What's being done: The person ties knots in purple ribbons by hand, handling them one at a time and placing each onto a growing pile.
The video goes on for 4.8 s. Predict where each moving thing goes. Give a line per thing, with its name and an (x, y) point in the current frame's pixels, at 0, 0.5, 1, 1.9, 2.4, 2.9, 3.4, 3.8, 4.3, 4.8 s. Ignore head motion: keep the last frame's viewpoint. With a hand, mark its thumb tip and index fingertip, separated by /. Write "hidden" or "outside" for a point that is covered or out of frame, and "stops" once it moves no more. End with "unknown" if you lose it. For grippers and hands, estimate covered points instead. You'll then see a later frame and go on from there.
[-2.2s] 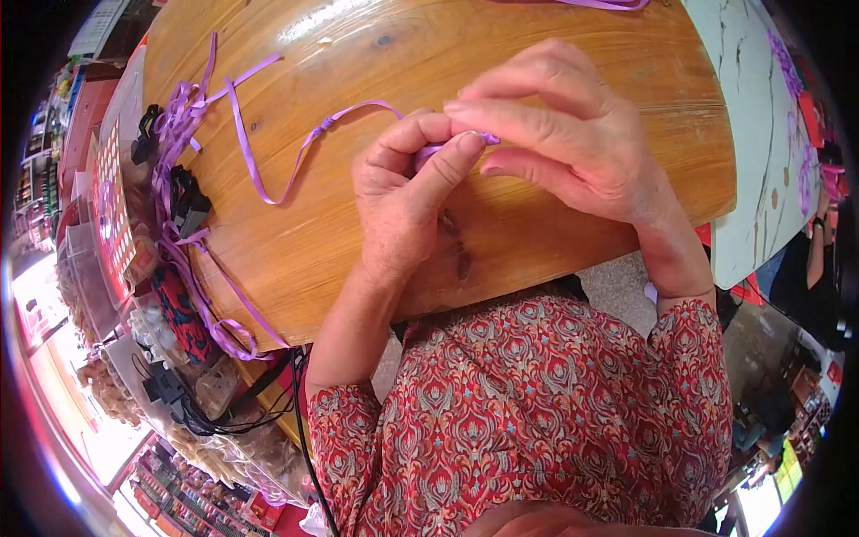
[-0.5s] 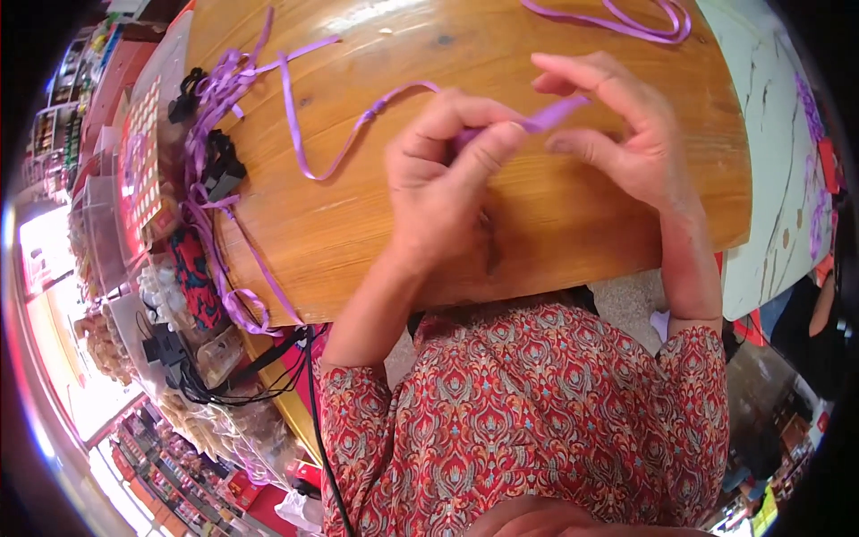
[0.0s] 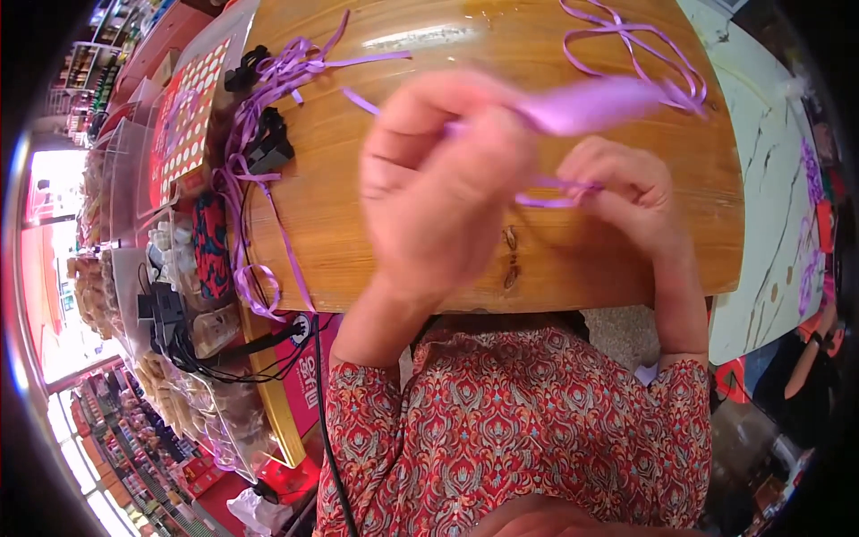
purple ribbon with clasp: (550, 188) (552, 126) (590, 150) (501, 185) (478, 177) (471, 179) (402, 162) (411, 169) (422, 168) (425, 172)
left hand: (491, 124)/(501, 89) (303, 112)/(296, 101) (572, 154)/(573, 147) (520, 143)/(526, 132) (500, 118)/(503, 120) (507, 121)/(510, 129) (512, 123)/(513, 125) (521, 124)/(521, 116) (526, 129)/(526, 116) (539, 140)/(535, 131)
right hand: (583, 197)/(581, 191) (617, 133)/(603, 122) (602, 153)/(594, 136) (551, 141)/(545, 129) (551, 125)/(543, 106) (559, 141)/(546, 129) (560, 147)/(550, 138) (553, 154)/(531, 135) (549, 131)/(535, 101) (544, 142)/(531, 123)

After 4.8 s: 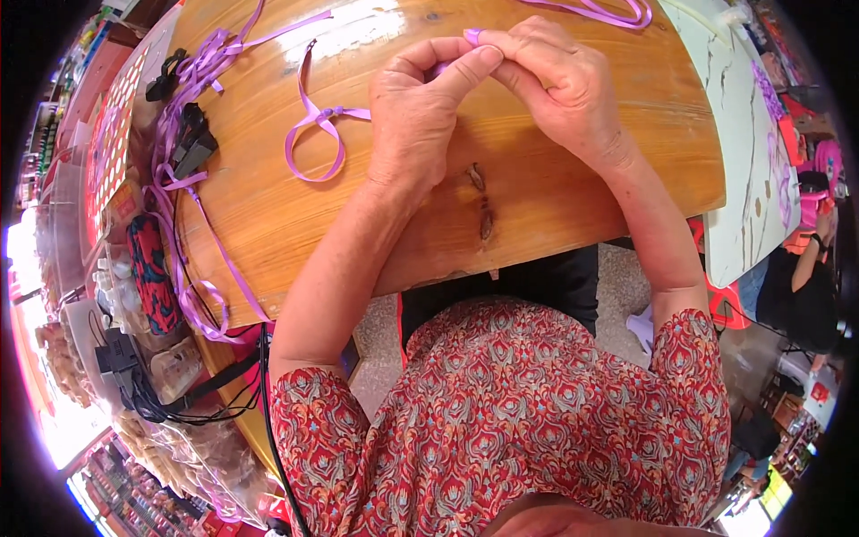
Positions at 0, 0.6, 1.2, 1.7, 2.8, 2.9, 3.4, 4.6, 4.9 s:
purple ribbon with clasp: (362, 114) (362, 112) (374, 119) (366, 118) (364, 98) (364, 97) (377, 91) (365, 98) (370, 93)
left hand: (491, 53)/(484, 49) (483, 55)/(489, 51) (498, 68)/(493, 74) (504, 68)/(495, 72) (492, 61)/(489, 49) (487, 61)/(485, 49) (494, 66)/(496, 54) (496, 73)/(495, 63) (493, 75)/(489, 63)
right hand: (496, 57)/(479, 33) (515, 60)/(494, 23) (532, 81)/(499, 51) (532, 53)/(529, 31) (520, 50)/(515, 41) (536, 57)/(526, 34) (542, 72)/(544, 67) (576, 62)/(569, 50) (571, 73)/(561, 64)

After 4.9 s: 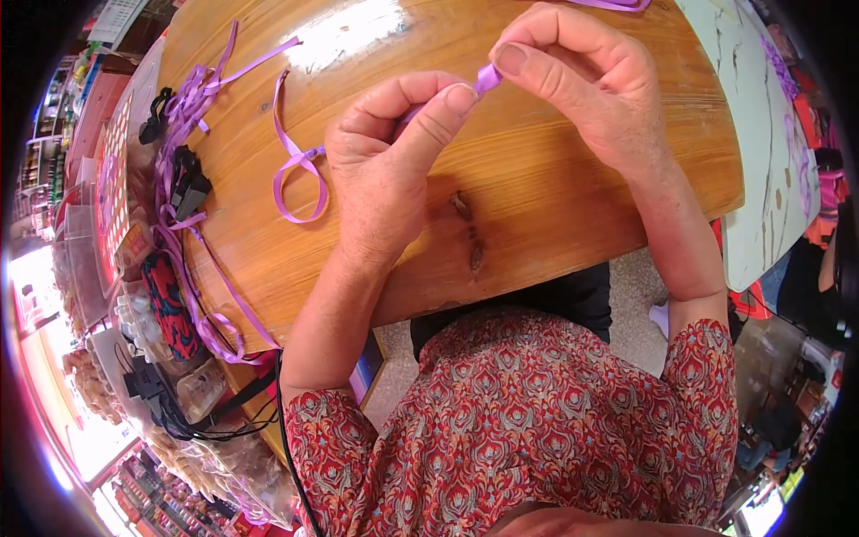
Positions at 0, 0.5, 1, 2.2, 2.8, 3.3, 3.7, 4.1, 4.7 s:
purple ribbon with clasp: (321, 152) (318, 154) (320, 158) (298, 155) (296, 156) (327, 153) stops
left hand: (459, 101)/(456, 86) (465, 91)/(467, 82) (449, 80)/(443, 72) (440, 85)/(436, 81) (419, 71)/(415, 69) (457, 85)/(452, 70) (462, 89)/(456, 79) (459, 96)/(467, 82) (463, 95)/(463, 96)
right hand: (543, 95)/(529, 86) (509, 91)/(473, 38) (535, 55)/(525, 36) (502, 93)/(475, 55) (510, 106)/(486, 87) (486, 90)/(454, 60) (486, 90)/(472, 61) (489, 99)/(466, 73) (499, 109)/(470, 78)

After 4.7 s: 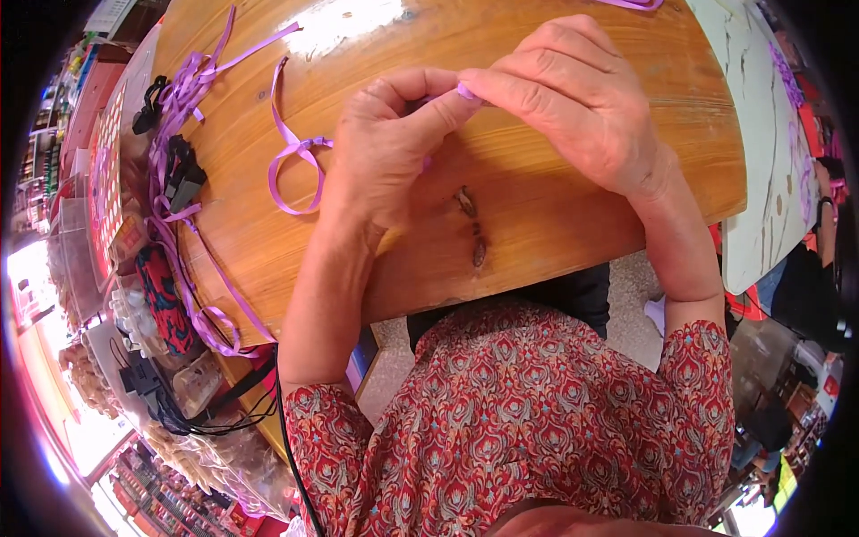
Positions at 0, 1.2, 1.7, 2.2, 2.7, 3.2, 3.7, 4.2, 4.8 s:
purple ribbon with clasp: (326, 142) (330, 142) (347, 141) (342, 144) (340, 145) (329, 147) (328, 148) (416, 157) (353, 158)
left hand: (472, 89)/(471, 89) (471, 83)/(468, 67) (457, 79)/(468, 71) (462, 88)/(467, 75) (488, 92)/(490, 77) (462, 90)/(463, 82) (457, 91)/(457, 83) (442, 77)/(436, 73) unknown
right hand: (510, 106)/(482, 72) (509, 73)/(502, 74) (495, 59)/(473, 44) (517, 88)/(514, 82) (519, 79)/(518, 71) (565, 103)/(551, 93) (531, 79)/(507, 19) (540, 74)/(529, 45) (523, 111)/(513, 14)

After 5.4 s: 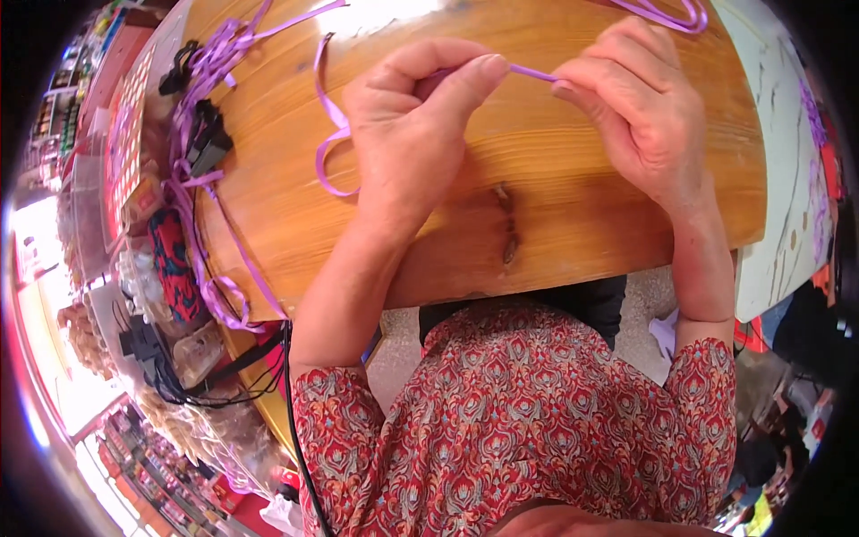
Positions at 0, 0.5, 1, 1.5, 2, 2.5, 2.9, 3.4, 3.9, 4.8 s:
purple ribbon with clasp: (344, 134) (510, 45) (403, 70) (438, 105) (412, 80) (549, 22) (590, 17) (585, 2) (551, 75) (403, 147)
left hand: (497, 60)/(488, 57) (504, 67)/(498, 59) (392, 87)/(406, 86) (437, 113)/(448, 102) (358, 103)/(373, 96) (226, 117)/(236, 129) (186, 160)/(195, 154) (170, 168)/(176, 146) (213, 87)/(233, 82) (380, 103)/(403, 99)
right hand: (567, 94)/(564, 63) (699, 11)/(689, 1) (696, 2)/outside (481, 117)/(459, 86) (465, 91)/(474, 73) (729, 60)/(721, 54) (798, 95)/(786, 82) (799, 101)/(788, 82) unknown

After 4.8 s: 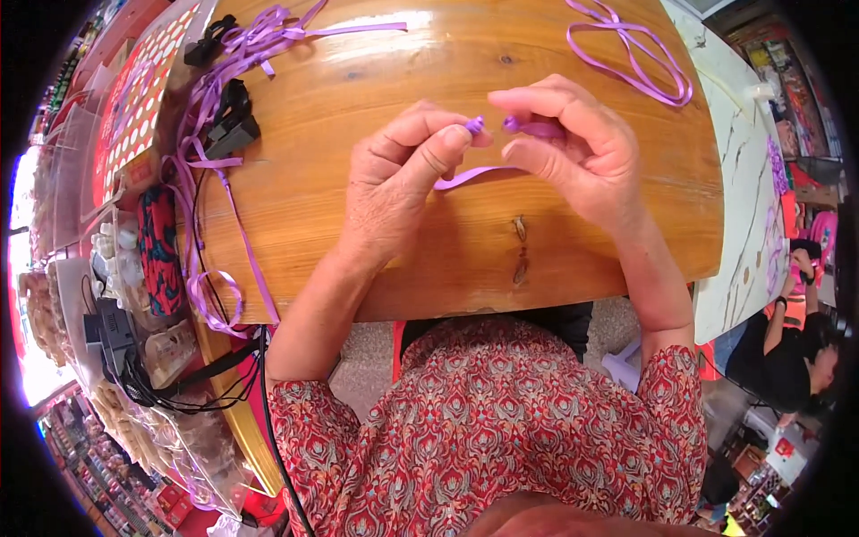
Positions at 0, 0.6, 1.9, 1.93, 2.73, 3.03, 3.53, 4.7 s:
purple ribbon with clasp: (470, 173) (507, 160) (485, 175) (486, 175) (479, 174) (478, 178) (482, 182) (500, 173)
left hand: (456, 131)/(472, 133) (491, 165)/(500, 174) (474, 154)/(481, 140) (476, 155)/(481, 140) (477, 149)/(481, 138) (483, 152)/(487, 146) (483, 155)/(489, 152) (491, 169)/(493, 166)
right hand: (513, 148)/(504, 104) (514, 173)/(512, 152) (520, 176)/(527, 133) (522, 179)/(530, 138) (525, 154)/(518, 133) (522, 155)/(515, 136) (517, 158)/(506, 142) (518, 178)/(508, 140)

